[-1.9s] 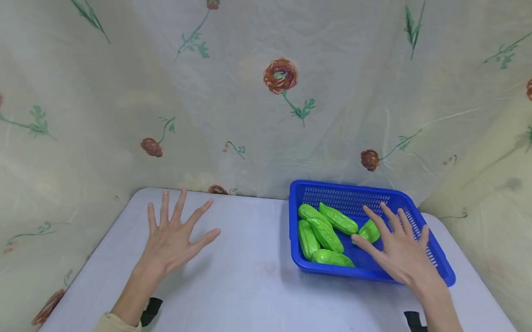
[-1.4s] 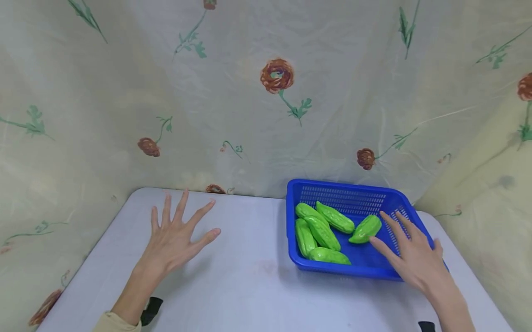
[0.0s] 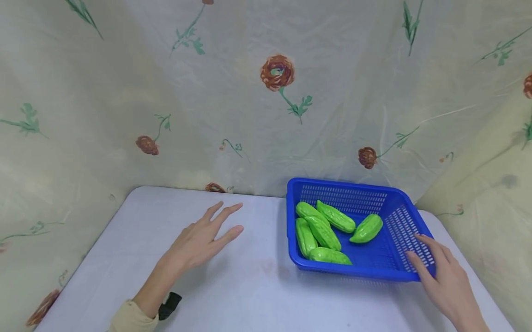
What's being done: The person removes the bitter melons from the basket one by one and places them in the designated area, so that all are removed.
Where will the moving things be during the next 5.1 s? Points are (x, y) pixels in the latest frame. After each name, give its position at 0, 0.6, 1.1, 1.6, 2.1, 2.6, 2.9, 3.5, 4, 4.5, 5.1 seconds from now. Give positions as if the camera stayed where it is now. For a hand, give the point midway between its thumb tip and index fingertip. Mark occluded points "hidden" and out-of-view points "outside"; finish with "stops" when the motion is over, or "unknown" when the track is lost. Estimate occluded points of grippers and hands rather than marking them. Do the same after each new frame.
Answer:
left hand: (250, 212) (270, 213) (281, 211) (307, 207) (323, 201) (334, 202) (343, 205) (356, 206) (355, 211) (346, 216) (336, 217)
right hand: (411, 237) (408, 244) (410, 247) (410, 249) stops

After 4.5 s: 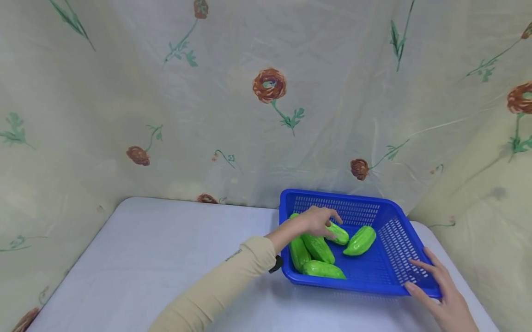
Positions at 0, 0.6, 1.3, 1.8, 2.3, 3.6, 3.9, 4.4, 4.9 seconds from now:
green bitter melon: (318, 247) (321, 246) (318, 220) (296, 205) (264, 210) (258, 220) stops
left hand: (340, 226) (329, 228) (321, 207) (294, 196) (265, 201) (261, 212) stops

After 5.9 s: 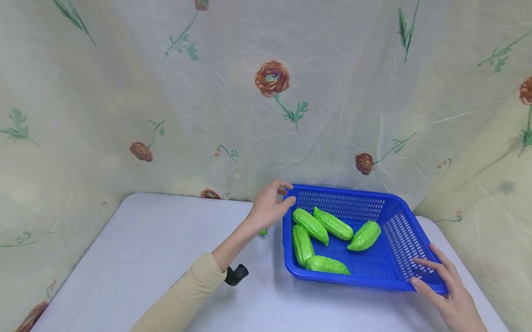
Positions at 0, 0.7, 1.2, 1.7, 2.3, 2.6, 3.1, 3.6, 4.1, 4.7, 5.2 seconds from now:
left hand: (298, 192) (331, 198) (354, 205) (364, 211) (373, 228) (370, 237) (359, 246) (355, 253) (348, 256) (346, 257) (348, 249)

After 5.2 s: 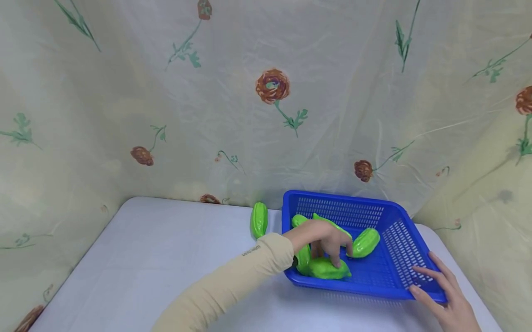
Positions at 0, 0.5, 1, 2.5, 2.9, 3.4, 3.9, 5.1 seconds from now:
green bitter melon: (329, 269) (331, 263) (325, 256) (260, 218) (246, 217) (244, 222) stops
left hand: (347, 255) (348, 247) (339, 240) (263, 202) (249, 202) (248, 207) stops

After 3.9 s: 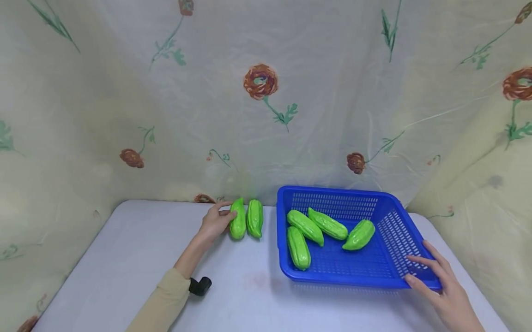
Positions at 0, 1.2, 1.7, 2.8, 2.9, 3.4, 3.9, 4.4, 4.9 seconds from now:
left hand: (242, 204) (240, 202) (244, 198) (275, 196) (280, 195) (303, 200) (320, 209) (330, 216) (339, 221)

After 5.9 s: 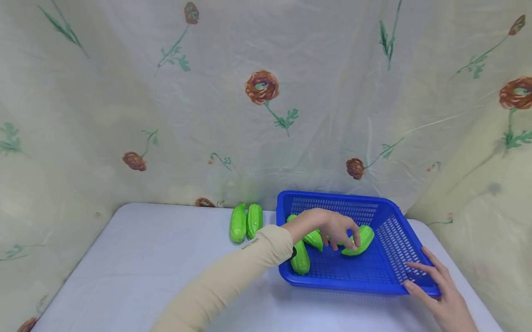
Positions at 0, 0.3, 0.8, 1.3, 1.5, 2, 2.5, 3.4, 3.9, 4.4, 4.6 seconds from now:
green bitter melon: (299, 255) (299, 255) (299, 255) (300, 256) (303, 255) (314, 249) (320, 246) (315, 240) (297, 233) (280, 219) (270, 217)
left hand: (357, 243) (346, 255) (318, 257) (309, 248) (312, 250) (327, 243) (335, 235) (322, 220) (302, 212) (283, 201) (272, 201)

